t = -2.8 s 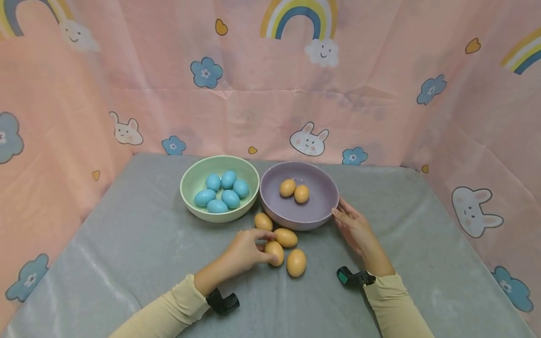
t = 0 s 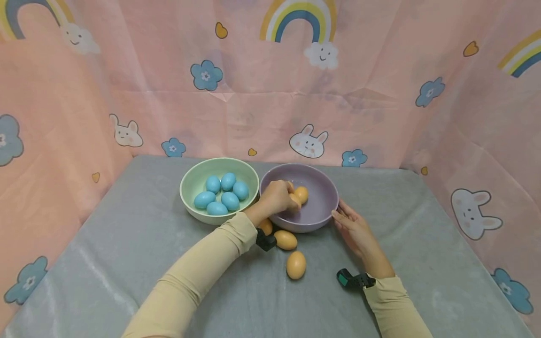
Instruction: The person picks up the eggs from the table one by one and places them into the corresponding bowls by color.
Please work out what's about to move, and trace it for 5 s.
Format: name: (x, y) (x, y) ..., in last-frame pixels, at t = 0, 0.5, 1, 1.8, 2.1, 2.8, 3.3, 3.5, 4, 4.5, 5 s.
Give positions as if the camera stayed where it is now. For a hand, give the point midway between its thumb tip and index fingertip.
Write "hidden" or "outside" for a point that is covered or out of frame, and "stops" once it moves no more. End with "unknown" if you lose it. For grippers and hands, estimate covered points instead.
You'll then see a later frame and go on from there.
orange egg: (265, 226) (265, 226) (265, 226) (265, 226) (265, 226) (262, 225) (262, 224) (262, 224) (265, 214) (275, 189) (284, 186)
left hand: (303, 204) (301, 208) (303, 204) (277, 206) (273, 214) (272, 221) (273, 223) (273, 223) (276, 213) (286, 188) (293, 183)

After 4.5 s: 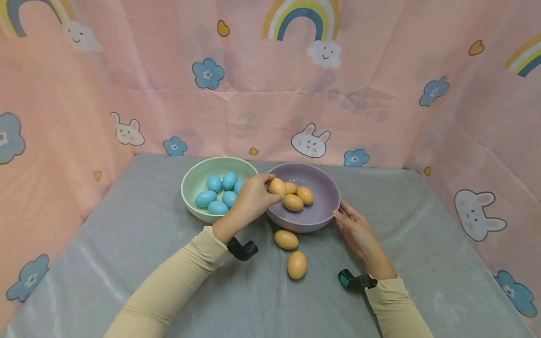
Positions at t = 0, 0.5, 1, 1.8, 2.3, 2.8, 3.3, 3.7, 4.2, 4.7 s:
orange egg: (276, 189) (286, 185) (283, 194) (285, 198) (279, 198) stops
left hand: (288, 187) (295, 183) (292, 193) (292, 199) (289, 200) (286, 219) (289, 231) (291, 234) (294, 238) (293, 238)

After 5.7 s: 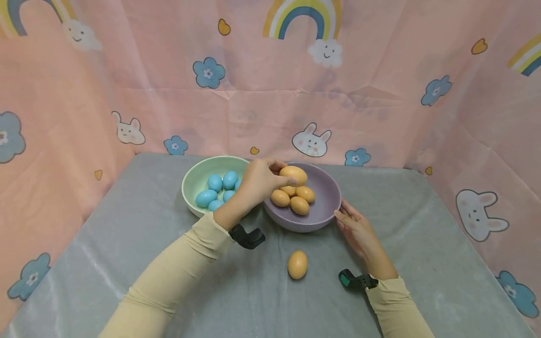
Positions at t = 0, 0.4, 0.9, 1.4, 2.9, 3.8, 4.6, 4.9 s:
orange egg: (293, 176) (300, 166) (293, 197) (293, 204) (285, 208) stops
orange egg: (298, 265) (298, 265) (298, 265) (298, 265) (298, 265) (297, 265) (314, 215) (326, 200)
left hand: (300, 176) (308, 167) (301, 196) (300, 206) (314, 247) (311, 262) (326, 215) (336, 198)

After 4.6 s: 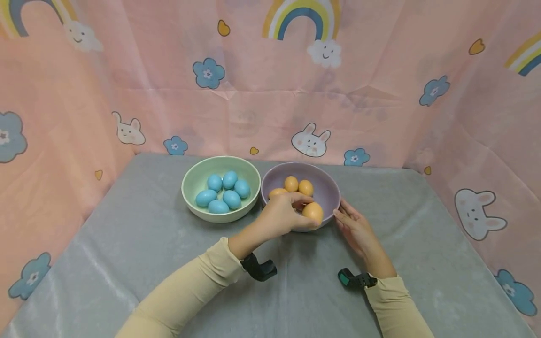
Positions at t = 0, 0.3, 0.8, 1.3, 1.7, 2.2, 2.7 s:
orange egg: (313, 214) (325, 199) (334, 179) (330, 181) (322, 194) (318, 200) (315, 202)
left hand: (325, 214) (335, 197) (346, 176) (340, 178) (334, 189) (327, 197) (324, 194)

